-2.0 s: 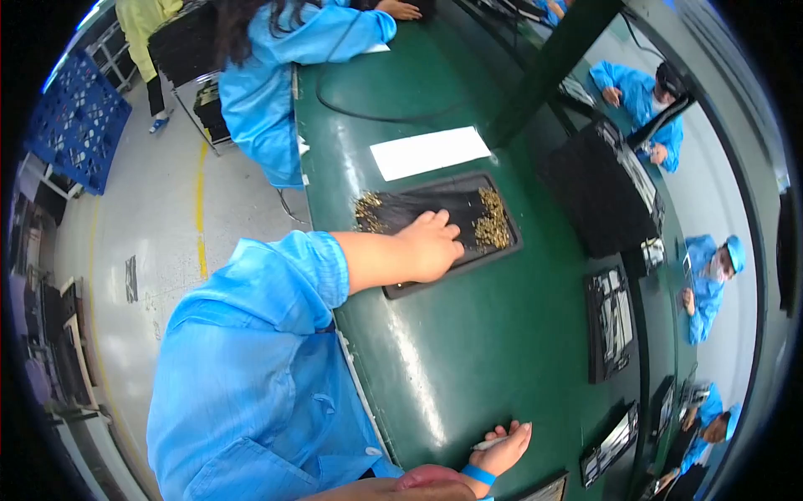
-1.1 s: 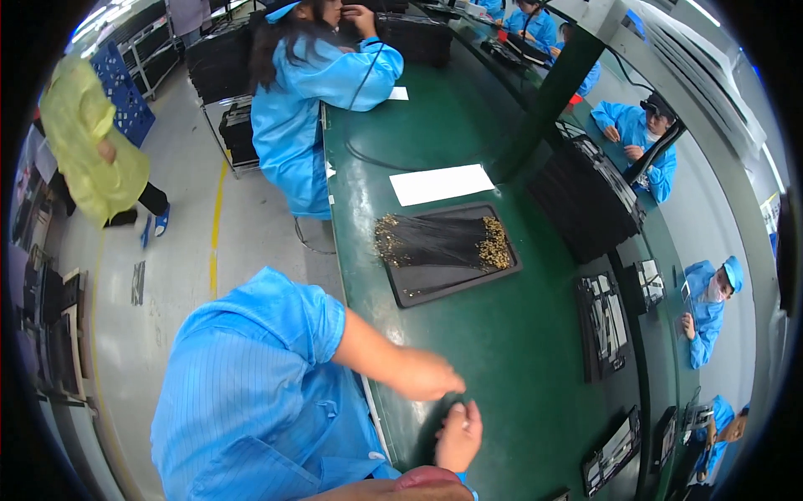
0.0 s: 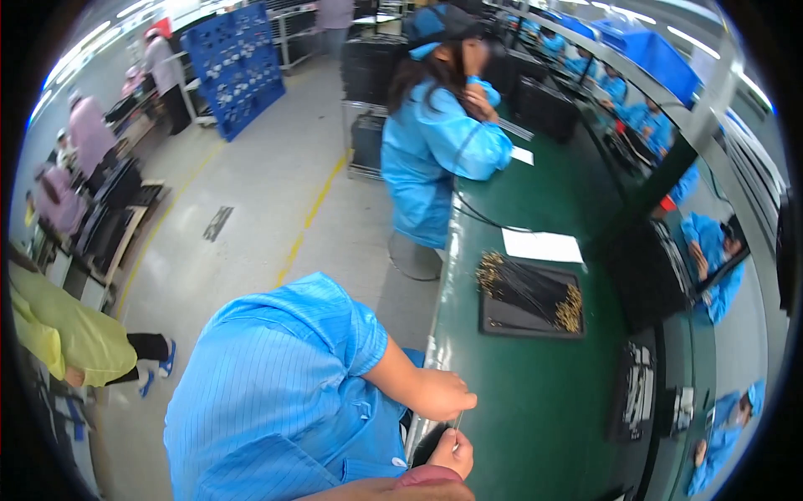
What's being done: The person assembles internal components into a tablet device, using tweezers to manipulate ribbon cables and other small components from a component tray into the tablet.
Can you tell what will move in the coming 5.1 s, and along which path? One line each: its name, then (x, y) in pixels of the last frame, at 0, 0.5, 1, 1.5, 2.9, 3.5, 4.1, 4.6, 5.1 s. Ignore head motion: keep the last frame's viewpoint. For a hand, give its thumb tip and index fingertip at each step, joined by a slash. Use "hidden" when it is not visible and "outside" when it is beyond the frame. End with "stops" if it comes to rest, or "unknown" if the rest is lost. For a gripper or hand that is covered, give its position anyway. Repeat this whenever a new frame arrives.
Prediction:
tweezers with white wrapped grip: (457, 426) (462, 419) (479, 420) (452, 427) (366, 333) (313, 345) (384, 302) hidden hidden
left hand: (452, 411)/(455, 403) (464, 400)/(478, 390) (494, 396)/(499, 385) (448, 416)/(447, 408) (334, 306)/(329, 304) (289, 318)/(286, 315) (367, 290)/(363, 283) (305, 277)/(302, 266) (363, 156)/(370, 167)
right hand: (447, 430)/(452, 432) (451, 426)/(451, 429) (468, 426)/(467, 426) (449, 426)/(450, 428) (366, 340)/(368, 340) (318, 359)/(318, 352) (381, 310)/(379, 309) (541, 301)/(544, 302) (499, 406)/(501, 408)

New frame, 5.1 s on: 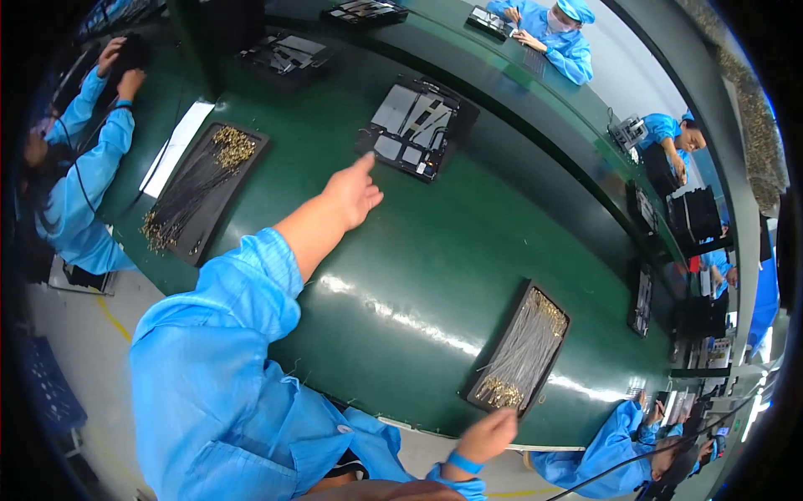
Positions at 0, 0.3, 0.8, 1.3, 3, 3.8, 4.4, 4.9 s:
tweezers with white wrapped grip: hidden hidden hidden hidden hidden (352, 423) (329, 419) (325, 417)
open tablet chassis on foam pad: (413, 127) (417, 102) (405, 86) (332, 262) (329, 325) stops
thin black cable with gold ends: hidden hidden hidden hidden hidden hidden (228, 234) (267, 345)
left hand: (366, 158)/(372, 170) (365, 103)/(375, 104) (380, 101)/(384, 103) (279, 214)/(285, 212) (184, 217)/(184, 219) (168, 211)/(174, 193) (210, 242)/(218, 223) (277, 365)/(297, 346)
right hand: (499, 408)/(501, 409) (437, 401)/(443, 400) (429, 401)/(437, 398) (442, 360)/(448, 357) (359, 395)/(357, 386) (344, 387)/(344, 381) (322, 378)/(322, 375) (312, 373)/(311, 364)

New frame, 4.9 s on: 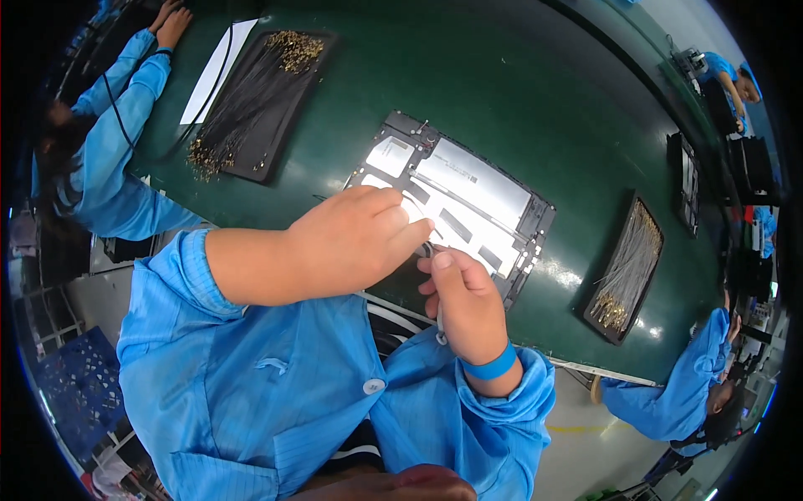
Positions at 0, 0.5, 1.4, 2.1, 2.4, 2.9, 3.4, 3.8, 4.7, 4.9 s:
tweezers with white wrapped grip: (442, 319) (427, 330) (422, 256) (432, 234) (429, 236) (427, 248) (419, 192) hidden hidden hidden
thin black cable with gold ends: (376, 223) (352, 264) (349, 236) (338, 255) (337, 246) (359, 269) (391, 250) (402, 229) stops
thin gray cable with gold ends: hidden hidden hidden hidden hidden hidden hidden (603, 281) (437, 334) (433, 334)
left hand: (392, 247)/(427, 222) (379, 279)/(395, 267) (375, 254)/(385, 243) (364, 268)/(365, 257) (321, 198)/(331, 205) (359, 274)/(366, 263) (340, 236)/(354, 240) (321, 202)/(347, 235) (418, 343)/(450, 317) (423, 341)/(439, 324)
right hand: (437, 260)/(427, 252) (430, 285)/(414, 284) (449, 255)/(460, 231) (452, 201)/(444, 210) (463, 200)/(453, 197) (446, 205)/(448, 188) (428, 190)/(426, 190) (597, 289)/(595, 298) (442, 343)/(442, 343) (446, 332)/(435, 335)

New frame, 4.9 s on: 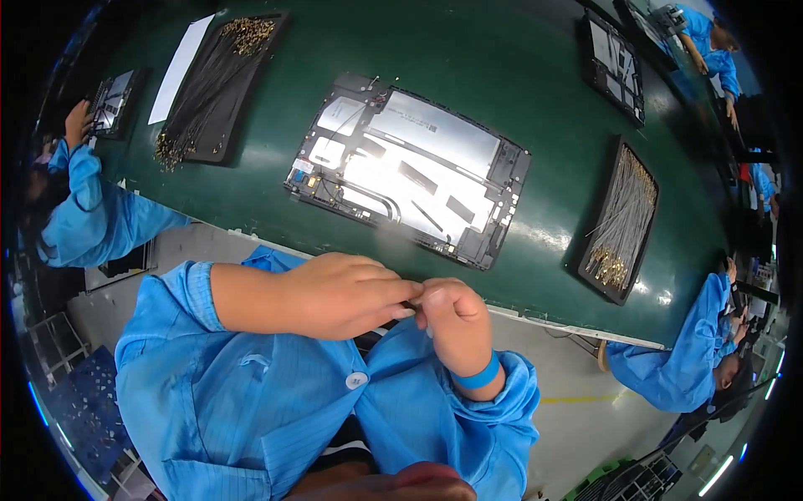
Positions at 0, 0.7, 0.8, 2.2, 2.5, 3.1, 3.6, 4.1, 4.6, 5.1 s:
tweezers with white wrapped grip: hidden (482, 266) (482, 262) hidden (479, 250) (434, 274) (517, 299) (498, 308) (492, 314) (494, 307)
open tablet chassis on foam pad: (409, 169) (409, 169) (409, 169) (409, 169) (410, 168) (414, 137) (391, 24) outside stops
open tablet chassis on foam pad: (615, 65) (615, 65) (615, 65) (615, 65) (615, 65) (615, 65) (615, 65) (615, 65) outside (537, 22)
thin gray cable with gold ends: (409, 302) (370, 234) (370, 233) (393, 207) hidden hidden hidden hidden hidden hidden
left hand: (399, 311)/(415, 291) (398, 247)/(417, 233) (400, 248)/(419, 233) (386, 235)/(392, 230) (327, 131)/(331, 112) (336, 118)/(362, 128) (351, 22)/(368, 32) outside/(437, 8) outside outside
right hand: (423, 299)/(413, 303) (536, 250)/(524, 228) (533, 250)/(525, 229) (418, 217)/(425, 214) (515, 207)/(499, 194) (445, 211)/(415, 234) (502, 276)/(517, 266) (497, 288)/(498, 296) (486, 296)/(499, 293) (487, 290)/(494, 293)

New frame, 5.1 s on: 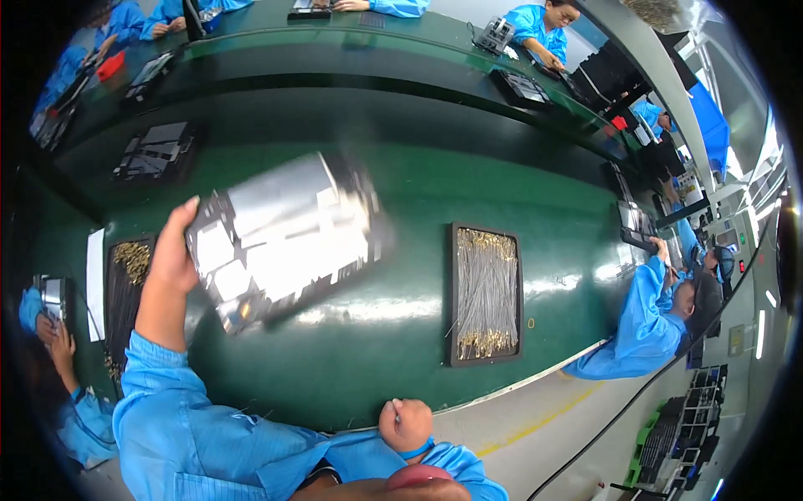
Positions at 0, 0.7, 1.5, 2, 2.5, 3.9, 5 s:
tweezers with white wrapped grip: (398, 415) (406, 406) (356, 417) (315, 423) (318, 402) (291, 377) (305, 353)
open tablet chassis on foam pad: (286, 240) (300, 328) stops
thin black cable with gold ends: hidden hidden (158, 289) (250, 373) (250, 388) (236, 369) (266, 364)
left hand: (202, 196)/(223, 200) (126, 263)/(126, 263) (156, 299)/(155, 290) (273, 402)/(268, 392) (273, 414)/(278, 403) (265, 386)/(268, 372) (245, 382)/(254, 379)
right hand: (387, 404)/(392, 406) (399, 391)/(402, 391) (408, 383)/(418, 373) (289, 390)/(292, 373) (296, 400)/(297, 391) (301, 367)/(301, 352) (313, 321)/(312, 309)

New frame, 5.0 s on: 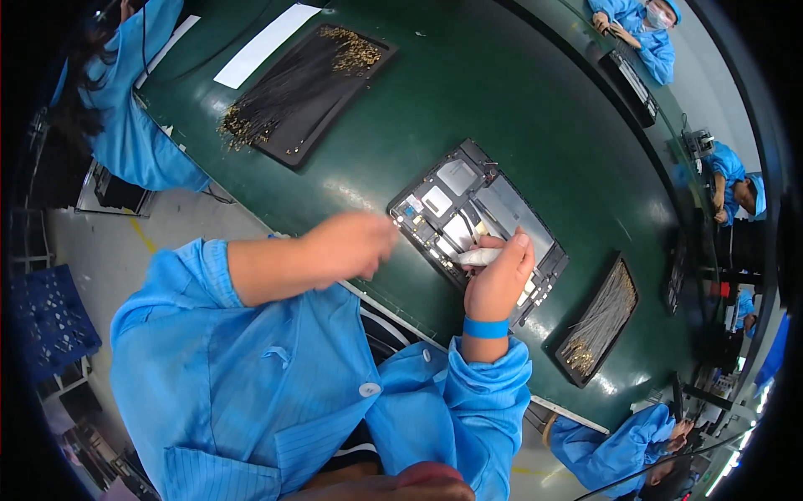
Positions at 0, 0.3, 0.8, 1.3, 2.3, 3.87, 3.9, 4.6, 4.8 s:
tweezers with white wrapped grip: (478, 257) (476, 259) (431, 205) (439, 239) (454, 319) (504, 314) stops
thin black cable with gold ends: (401, 238) (420, 248) (395, 223) (416, 200) (458, 190) stops
thin gray cable with gold ends: hidden hidden hidden hidden (438, 304) (474, 246) stops
left hand: (398, 238)/(399, 242) (408, 256)/(408, 261) (405, 238)/(399, 247) (395, 214)/(393, 235) (431, 304)/(453, 280) (461, 291)/(469, 287) stops
right hand: (523, 237)/(511, 227) (515, 234)/(506, 225) (432, 204)/(434, 199) (567, 272)/(560, 271) (459, 310)/(449, 306) (538, 319)/(531, 306) stops

